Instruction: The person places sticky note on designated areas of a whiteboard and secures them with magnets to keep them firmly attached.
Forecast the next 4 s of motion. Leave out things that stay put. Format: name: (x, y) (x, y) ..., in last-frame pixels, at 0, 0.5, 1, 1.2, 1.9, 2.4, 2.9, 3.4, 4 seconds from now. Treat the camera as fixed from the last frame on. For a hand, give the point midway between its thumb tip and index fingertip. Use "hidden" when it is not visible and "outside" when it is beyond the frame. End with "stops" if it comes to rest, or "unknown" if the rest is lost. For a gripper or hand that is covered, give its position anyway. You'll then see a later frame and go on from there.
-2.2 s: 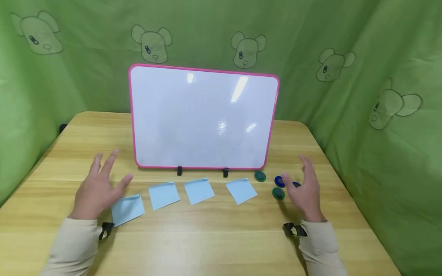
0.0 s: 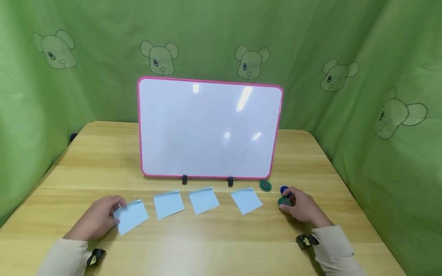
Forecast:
light blue sticky note: (131, 216) (131, 210) (130, 203) (131, 201) (134, 188) (139, 182) (144, 170) (143, 165) (146, 157)
round green magnet: (284, 202) (284, 202) (285, 202) (285, 198) (284, 189) (283, 180) (282, 172) (278, 165) (274, 159)
left hand: (135, 215) (134, 208) (133, 200) (132, 198) (134, 187) (139, 178) (143, 169) (144, 161) (147, 154)
right hand: (291, 200) (293, 202) (293, 203) (294, 199) (296, 187) (294, 176) (292, 172) (288, 166) (285, 159)

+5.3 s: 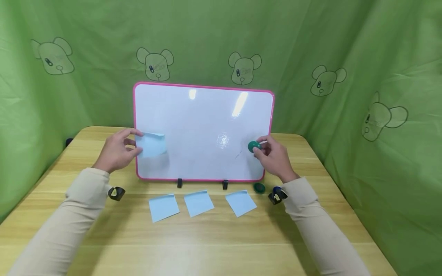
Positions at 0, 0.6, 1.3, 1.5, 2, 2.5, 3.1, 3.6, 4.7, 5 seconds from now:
light blue sticky note: (151, 145) (151, 141) (154, 135) (155, 133) (156, 131) (156, 128) (159, 125) (160, 124) (157, 120) (159, 119)
round green magnet: (254, 146) (248, 140) (236, 137) (234, 135) (227, 133) (222, 130) (215, 126) (210, 123) (199, 119) (196, 117)
left hand: (153, 143) (154, 140) (156, 132) (157, 130) (158, 128) (158, 125) (161, 123) (162, 122) (160, 119) (161, 116)
right hand: (265, 146) (259, 139) (248, 136) (246, 134) (240, 132) (235, 129) (229, 126) (224, 124) (213, 119) (211, 118)

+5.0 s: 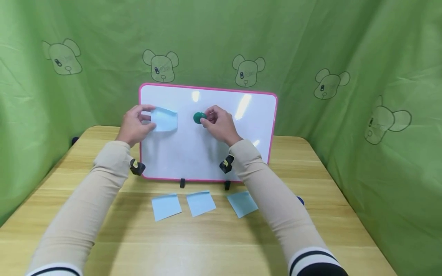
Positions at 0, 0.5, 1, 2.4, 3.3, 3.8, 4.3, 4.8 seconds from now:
light blue sticky note: (164, 120) (164, 118) (165, 115) (163, 112) stops
round green magnet: (200, 118) (195, 116) (188, 115) (169, 105) (170, 100) stops
right hand: (214, 119) (210, 117) (204, 116) (185, 108) (186, 99) (185, 96) (187, 98) (189, 101)

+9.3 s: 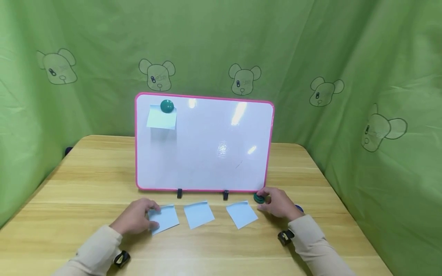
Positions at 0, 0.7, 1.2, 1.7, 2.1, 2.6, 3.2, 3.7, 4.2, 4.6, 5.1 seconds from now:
light blue sticky note: (164, 219) (164, 218) (162, 212) (163, 209) (163, 203) (167, 199) (172, 193) (176, 187) (181, 182) (185, 175) (188, 170)
round green magnet: (260, 198) (260, 198) (260, 197) (259, 194) (259, 191) (255, 186) (253, 180) (249, 176) (248, 173) (247, 170) (245, 166)
left hand: (171, 218) (171, 214) (168, 208) (168, 203) (167, 198) (170, 194) (174, 189) (179, 183) (184, 177) (189, 171) (191, 165)
right hand: (267, 200) (268, 201) (268, 197) (269, 193) (269, 188) (266, 184) (264, 178) (261, 175) (259, 172) (259, 168) (257, 165)

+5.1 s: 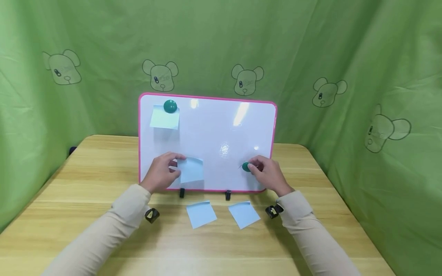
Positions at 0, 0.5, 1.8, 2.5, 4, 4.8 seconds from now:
light blue sticky note: (191, 169) (194, 165) (200, 153) (203, 150) (209, 137) (213, 130)
round green magnet: (247, 166) (245, 164) (239, 156) (235, 151) (226, 136) (223, 127)
left hand: (194, 165) (197, 161) (204, 153) (207, 148) (214, 135) (217, 129)
right hand: (259, 165) (257, 162) (251, 154) (248, 149) (239, 135) (236, 126)

